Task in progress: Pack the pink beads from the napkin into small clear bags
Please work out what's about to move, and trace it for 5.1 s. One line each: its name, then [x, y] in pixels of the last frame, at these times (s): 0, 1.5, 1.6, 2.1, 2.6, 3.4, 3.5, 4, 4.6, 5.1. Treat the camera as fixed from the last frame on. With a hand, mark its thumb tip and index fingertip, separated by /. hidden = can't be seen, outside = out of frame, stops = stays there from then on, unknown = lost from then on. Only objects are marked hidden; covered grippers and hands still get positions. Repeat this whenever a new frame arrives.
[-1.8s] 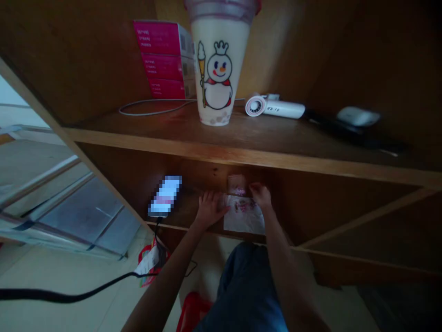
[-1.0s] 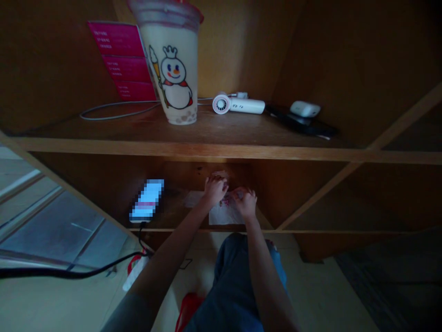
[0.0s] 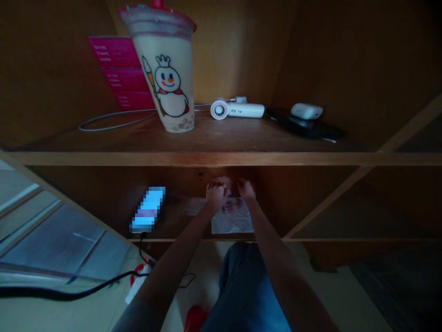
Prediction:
small clear plastic bag: [223, 185] [226, 185] [226, 185] [227, 185] [229, 179] [239, 190] [239, 190] [240, 192] stops
left hand: [228, 189]/[226, 190] [227, 189]/[227, 189] [227, 189]/[227, 188] [229, 188]/[228, 187] [226, 177]/[225, 177] [238, 186]/[231, 176] [242, 191]/[238, 183] [244, 193]/[242, 193] [242, 196]/[245, 199] [236, 192]/[236, 193]
right hand: [239, 182]/[238, 180] [240, 200]/[239, 201] [239, 200]/[239, 201] [239, 197]/[239, 202] [243, 194]/[241, 196] [245, 194]/[244, 196] [245, 195]/[245, 196] [244, 198]/[241, 196] [245, 196]/[243, 197] [249, 195]/[247, 193]

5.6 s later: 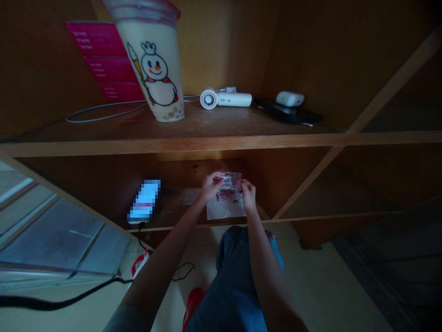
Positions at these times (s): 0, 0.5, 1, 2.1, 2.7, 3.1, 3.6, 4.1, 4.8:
small clear plastic bag: [231, 182] [233, 182] [233, 179] [231, 181] [216, 174] [194, 190] stops
left hand: [224, 179]/[225, 177] [225, 177]/[228, 175] [230, 177]/[224, 167] [229, 177]/[227, 172] [207, 172]/[207, 170] [185, 187]/[186, 181] [204, 200]/[201, 183] [203, 198]/[202, 187] [207, 187]/[205, 188]
right hand: [240, 181]/[236, 182] [241, 178]/[234, 180] [244, 176]/[235, 175] [239, 178]/[233, 182] [239, 176]/[237, 185] [232, 175]/[230, 185] [228, 176]/[226, 186] [225, 176]/[224, 186] [222, 176]/[220, 185]

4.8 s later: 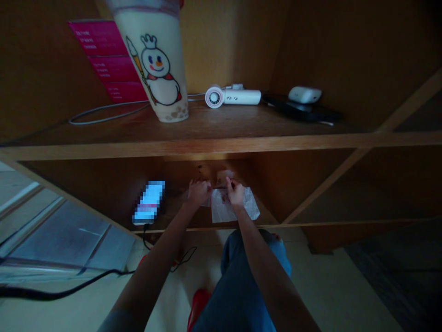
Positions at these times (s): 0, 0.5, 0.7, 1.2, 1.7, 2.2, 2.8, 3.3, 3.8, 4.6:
left hand: [211, 189]/[210, 189] [214, 185]/[211, 183] [212, 183]/[211, 183] [193, 180]/[191, 175] [193, 201]/[198, 185] [198, 200]/[204, 188] [211, 206]/[210, 195] [210, 204]/[211, 194] [210, 204]/[206, 190] [221, 204]/[219, 189]
right hand: [228, 178]/[225, 187] [231, 177]/[227, 186] [234, 176]/[229, 185] [237, 175]/[229, 182] [238, 176]/[231, 184] [214, 193]/[214, 194] [226, 184]/[224, 183] [239, 173]/[239, 173] [240, 178]/[238, 179] [246, 192]/[243, 191]

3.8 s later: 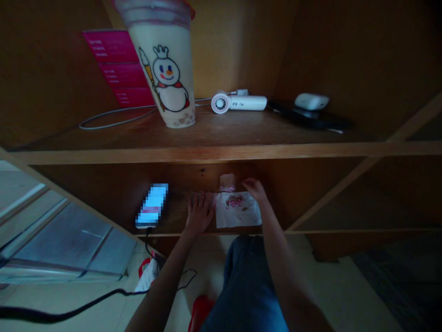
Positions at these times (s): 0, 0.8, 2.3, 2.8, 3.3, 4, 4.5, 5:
small clear plastic bag: [227, 183] [227, 183] [227, 183] [227, 183] [227, 183] [229, 180] [236, 180] [238, 189]
left hand: [212, 208]/[209, 194] [224, 208]/[223, 193] [203, 192]/[202, 183] [221, 201]/[217, 189] [219, 195]/[215, 184] [228, 185]/[227, 185] [223, 173]/[225, 173] [235, 187]/[230, 184]
right hand: [243, 183]/[241, 184] [249, 197]/[246, 196] [244, 195]/[243, 195] [244, 196]/[243, 196] [244, 197]/[243, 197] [263, 189]/[253, 194] [253, 188]/[248, 186] [248, 192]/[246, 194]

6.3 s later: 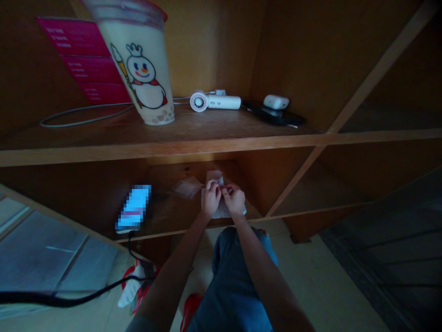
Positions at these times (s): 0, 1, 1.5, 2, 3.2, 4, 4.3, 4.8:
small clear plastic bag: [220, 189] [217, 183] [219, 184] [227, 181] [230, 181] stops
left hand: [218, 190]/[221, 190] [212, 188]/[212, 180] [211, 186]/[208, 178] [219, 187]/[211, 177] [230, 195]/[226, 179] [226, 189]/[227, 180] [227, 186]/[228, 177] [228, 180]/[232, 176]
right hand: [224, 187]/[224, 189] [223, 186]/[222, 186] [224, 184]/[221, 185] [239, 178]/[230, 179] [236, 181]/[231, 182] [239, 180]/[233, 183] stops

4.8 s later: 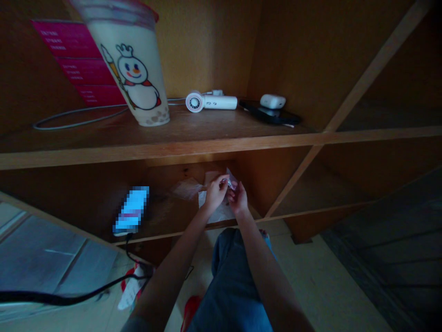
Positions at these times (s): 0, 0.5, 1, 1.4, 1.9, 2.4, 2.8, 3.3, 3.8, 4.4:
small clear plastic bag: [231, 180] [230, 179] [228, 180] [227, 177] [189, 182] [191, 186] [192, 188] [193, 189] stops
left hand: [227, 181]/[230, 177] [229, 180]/[230, 173] [223, 185]/[227, 175] [220, 181]/[224, 172] [180, 181]/[180, 176] [186, 192]/[195, 175] [182, 198]/[201, 179] [188, 197]/[198, 183] unknown
right hand: [239, 181]/[234, 183] [238, 181]/[234, 185] [238, 181]/[232, 184] [237, 181]/[234, 188] [219, 185]/[221, 191] [218, 188]/[221, 193] [219, 189]/[221, 193] [219, 188]/[221, 193] [220, 187]/[221, 190] [224, 186]/[221, 185]

